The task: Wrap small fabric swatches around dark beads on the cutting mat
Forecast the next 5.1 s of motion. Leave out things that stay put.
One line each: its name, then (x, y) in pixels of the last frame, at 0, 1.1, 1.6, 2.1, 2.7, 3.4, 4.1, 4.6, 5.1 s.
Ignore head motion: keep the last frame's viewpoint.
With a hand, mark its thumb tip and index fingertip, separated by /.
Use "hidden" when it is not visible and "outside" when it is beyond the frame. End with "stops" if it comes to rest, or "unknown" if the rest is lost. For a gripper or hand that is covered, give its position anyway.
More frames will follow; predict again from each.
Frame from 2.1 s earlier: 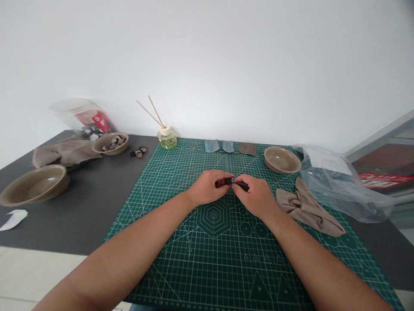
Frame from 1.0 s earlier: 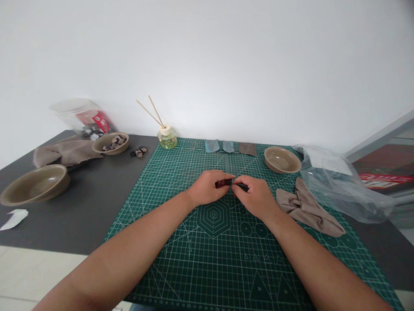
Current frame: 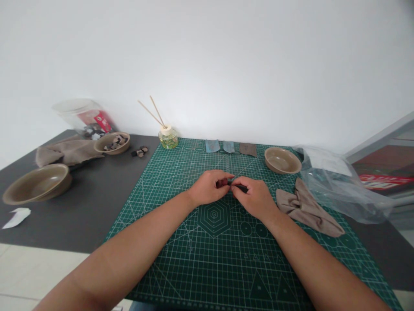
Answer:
left hand: (228, 187)/(235, 180) (231, 190)/(230, 189) (230, 186)/(233, 181) stops

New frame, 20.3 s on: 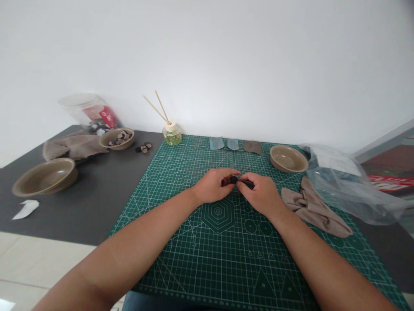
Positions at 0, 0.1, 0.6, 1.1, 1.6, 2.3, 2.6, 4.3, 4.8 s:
left hand: (232, 186)/(240, 176) (232, 186)/(239, 176) (231, 187)/(237, 181) (232, 186)/(238, 180) (233, 185)/(237, 180) (232, 186)/(239, 180) (232, 186)/(240, 180) outside/(292, 310) unknown

